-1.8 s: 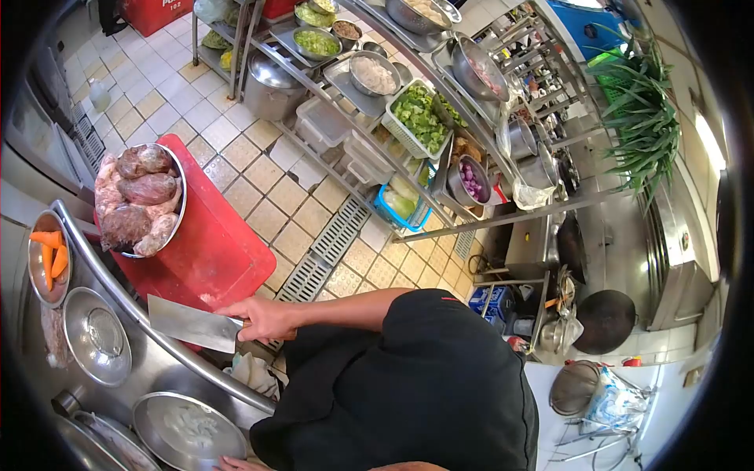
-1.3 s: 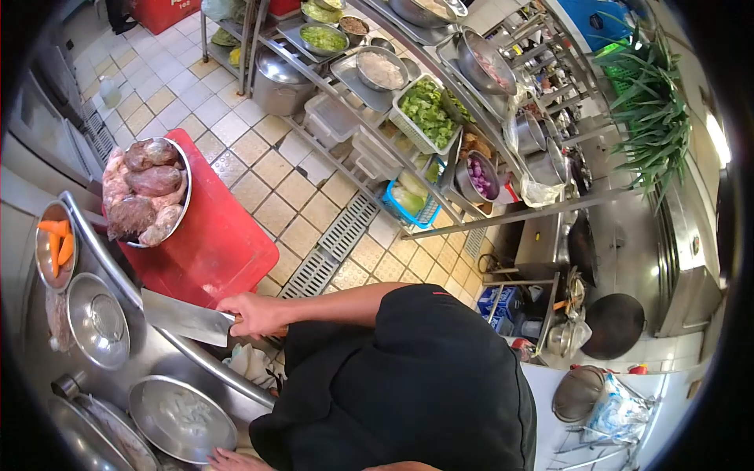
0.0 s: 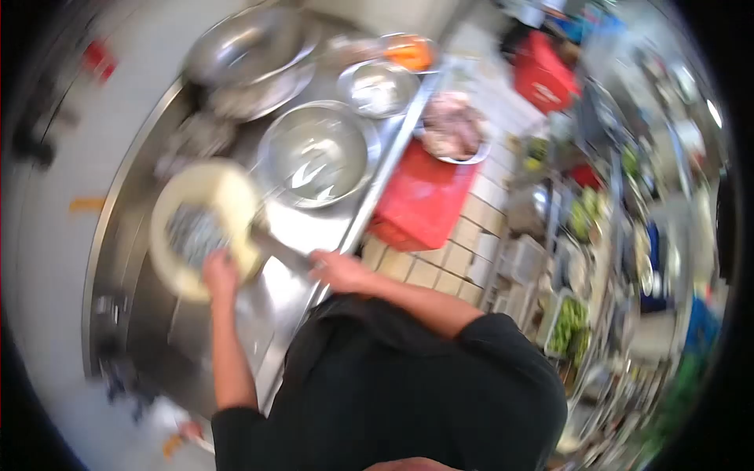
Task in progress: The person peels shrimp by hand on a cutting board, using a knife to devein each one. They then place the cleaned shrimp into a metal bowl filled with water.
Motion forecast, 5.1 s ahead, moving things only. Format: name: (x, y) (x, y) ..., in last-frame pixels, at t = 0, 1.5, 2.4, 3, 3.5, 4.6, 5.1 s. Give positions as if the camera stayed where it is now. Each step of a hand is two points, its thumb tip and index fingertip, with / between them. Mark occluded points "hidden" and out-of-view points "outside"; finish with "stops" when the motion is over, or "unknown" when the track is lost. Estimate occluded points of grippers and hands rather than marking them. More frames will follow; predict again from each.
cleaver with wooden handle: (289, 256) (295, 241) (279, 241) (295, 264) (295, 258) (295, 257) (303, 248)
left hand: (231, 258)/(226, 251) (247, 245)/(242, 239) (243, 243)/(242, 236) (246, 243)/(242, 241) (245, 244)/(242, 243) (244, 217)/(228, 207) (220, 233)/(216, 228)
right hand: (313, 275)/(313, 263) (314, 262)/(307, 229) (298, 255)/(290, 225) (318, 279)/(307, 250) (318, 274)/(306, 243) (322, 273)/(311, 243) (326, 268)/(318, 235)

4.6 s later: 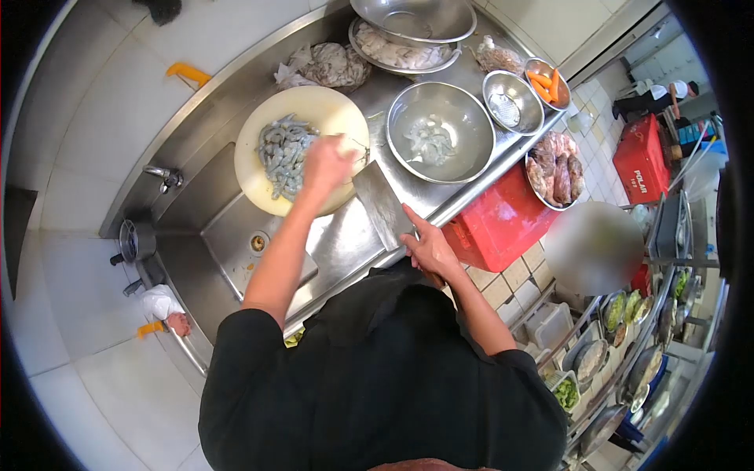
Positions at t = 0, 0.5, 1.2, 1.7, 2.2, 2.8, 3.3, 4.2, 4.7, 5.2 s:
cleaver with wooden handle: (385, 212) (398, 208) (375, 189) (375, 195) (379, 223) (379, 208) (385, 206) (367, 214) (388, 193) (372, 194)
raw gray shrimp: hidden (322, 150) (341, 171) (341, 172) (337, 173) (337, 175) (325, 173) hidden hidden hidden
left hand: (354, 153)/(341, 137) (321, 157)/(318, 151) (336, 176)/(337, 171) (339, 176)/(339, 170) (338, 177)/(335, 174) (337, 177)/(335, 177) (328, 184)/(322, 181) (309, 170)/(308, 169) (332, 182)/(334, 180) (334, 180)/(334, 176)
right hand: (404, 239)/(405, 207) (411, 236)/(417, 203) (386, 210)/(392, 181) (387, 218)/(393, 189) (397, 246)/(398, 214) (395, 232)/(397, 201) (402, 231)/(404, 200) (391, 237)/(384, 206) (403, 217)/(407, 187) (386, 214)/(391, 189)

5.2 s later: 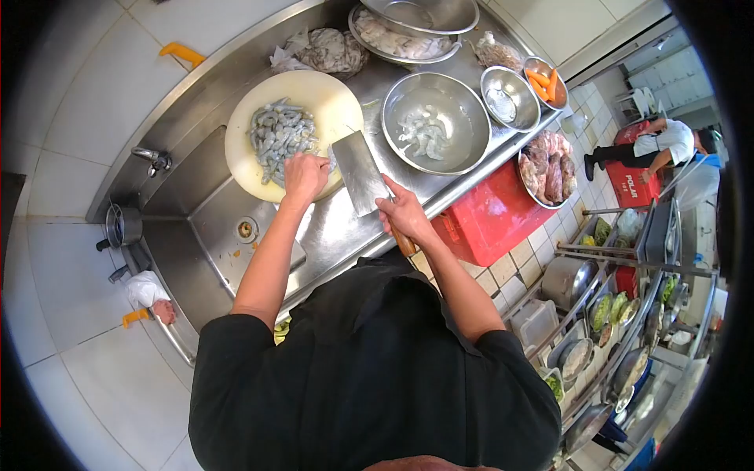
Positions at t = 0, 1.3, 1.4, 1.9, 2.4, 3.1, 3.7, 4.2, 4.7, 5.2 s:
cleaver with wooden handle: (365, 181) (374, 197) (373, 199) (376, 203) (382, 201) (365, 176) (367, 191) (368, 220) (375, 201) (376, 202)
left hand: (326, 166)/(326, 162) (327, 170)/(323, 169) (329, 174)/(323, 172) (363, 157)/(355, 140) (308, 150)/(301, 146) (327, 166)/(328, 163) (327, 168)/(327, 163) (327, 170)/(325, 166) (326, 170)/(323, 168) (325, 175)/(316, 174)
right hand: (379, 203)/(384, 177) (391, 224)/(393, 194) (389, 225)/(391, 196) (391, 226)/(394, 197) (397, 229)/(402, 198) (378, 195)/(383, 169) (381, 213)/(386, 186) (390, 239)/(390, 211) (391, 225)/(394, 195) (393, 227)/(395, 198)

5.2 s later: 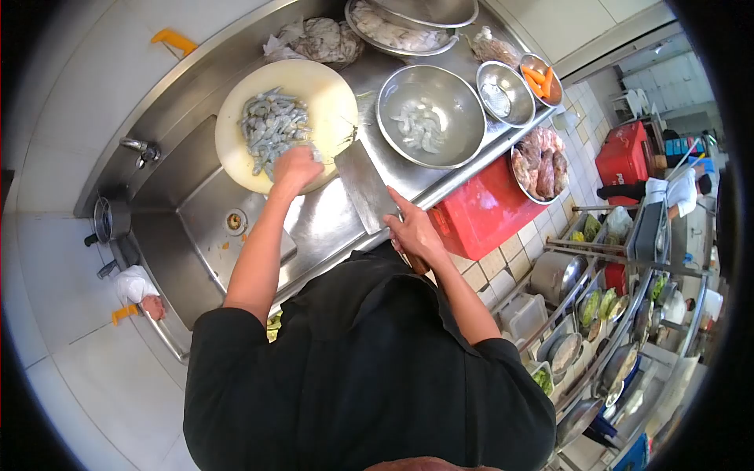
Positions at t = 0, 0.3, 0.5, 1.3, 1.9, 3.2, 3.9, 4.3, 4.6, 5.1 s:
cleaver with wooden handle: (370, 194) (372, 205) (375, 192) (389, 174) (372, 188) (367, 205) (366, 196) (372, 191) (377, 201) (370, 193)
raw gray shrimp: hidden hidden hidden (311, 150) (326, 153) (323, 159) (324, 157) (317, 159) (374, 140) hidden
left hand: (318, 166)/(309, 165) (367, 162)/(356, 133) (342, 171)/(334, 152) (314, 158)/(315, 147) (321, 158)/(321, 157) (321, 161)/(319, 160) (323, 161)/(318, 162) (317, 169)/(314, 168) (376, 173)/(365, 145) (293, 150)/(293, 149)
right hand: (388, 220)/(390, 190) (386, 219)/(390, 189) (390, 219)/(395, 188) (403, 204)/(408, 171) (390, 211)/(394, 185) (386, 228)/(388, 200) (385, 217)/(388, 190) (391, 216)/(393, 187) (389, 217)/(393, 188) (390, 224)/(393, 192)

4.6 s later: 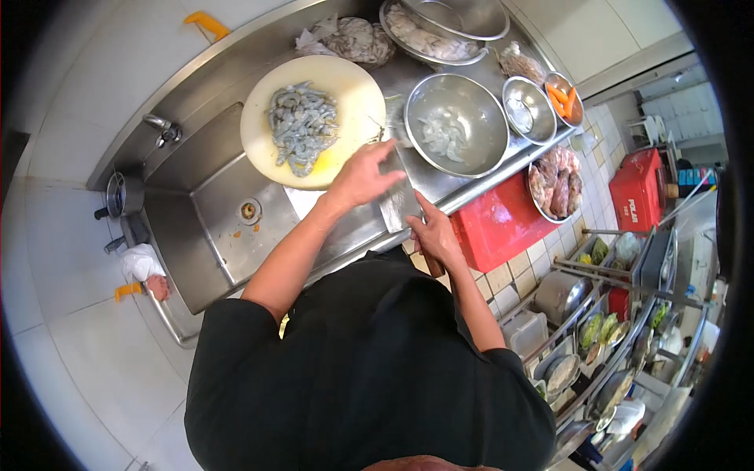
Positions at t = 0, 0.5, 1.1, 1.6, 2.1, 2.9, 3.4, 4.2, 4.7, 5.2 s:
cleaver with wooden handle: (398, 203) (393, 194) (390, 181) (383, 173) (386, 202) (389, 191) (391, 193) (372, 190) (404, 172) (382, 164)
raw gray shrimp: hidden hidden (351, 149) (352, 148) (348, 153) (349, 156) (335, 149) hidden hidden hidden
raw gray shrimp: hidden hidden hidden hidden hidden hidden hidden (314, 158) (347, 146) (348, 145)
left hand: (401, 174)/(393, 146) (319, 144)/(319, 143) (346, 154)/(348, 152) (347, 155)/(347, 151) (348, 154)/(345, 155) (350, 154)/(344, 156) (340, 161)/(333, 161) (316, 167)/(316, 152) (346, 156)/(344, 152) (344, 151)/(342, 144)
right hand: (409, 220)/(415, 192) (411, 226)/(415, 195) (405, 207)/(410, 180) (396, 195)/(403, 172) (403, 227)/(406, 201) (406, 219)/(409, 193) (405, 219)/(410, 193) (394, 217)/(392, 186) (417, 203)/(425, 177) (394, 187)/(401, 164)

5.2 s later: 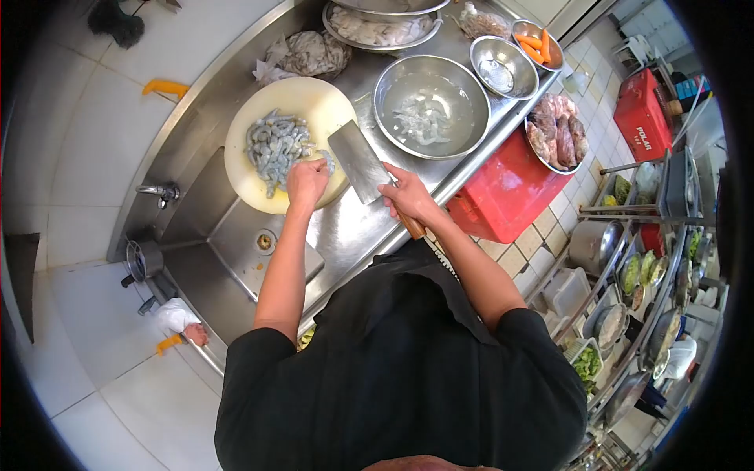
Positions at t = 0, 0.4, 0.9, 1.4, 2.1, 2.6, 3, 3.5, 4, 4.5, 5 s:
cleaver with wooden handle: (363, 171) (364, 179) (374, 205) (375, 197) (384, 192) (424, 200) (434, 205) (425, 198) (366, 197) (386, 163) (390, 173)
left hand: (326, 168)/(323, 160) (324, 169)/(324, 161) (327, 171)/(322, 165) (327, 171)/(322, 168) (334, 179)/(323, 179) (408, 127)/(400, 124) (402, 84)/(408, 89) (351, 71)/(368, 75) (318, 100)/(327, 101) (289, 181)/(289, 176) (303, 155)/(296, 145)
right hand: (380, 190)/(384, 165) (381, 199)/(384, 174) (394, 227)/(395, 201) (395, 219)/(395, 193) (404, 217)/(404, 190) (442, 224)/(441, 198) (456, 233)/(454, 208) (452, 221)/(444, 196) (394, 221)/(384, 191) (407, 194)/(407, 161) (409, 203)/(411, 173)

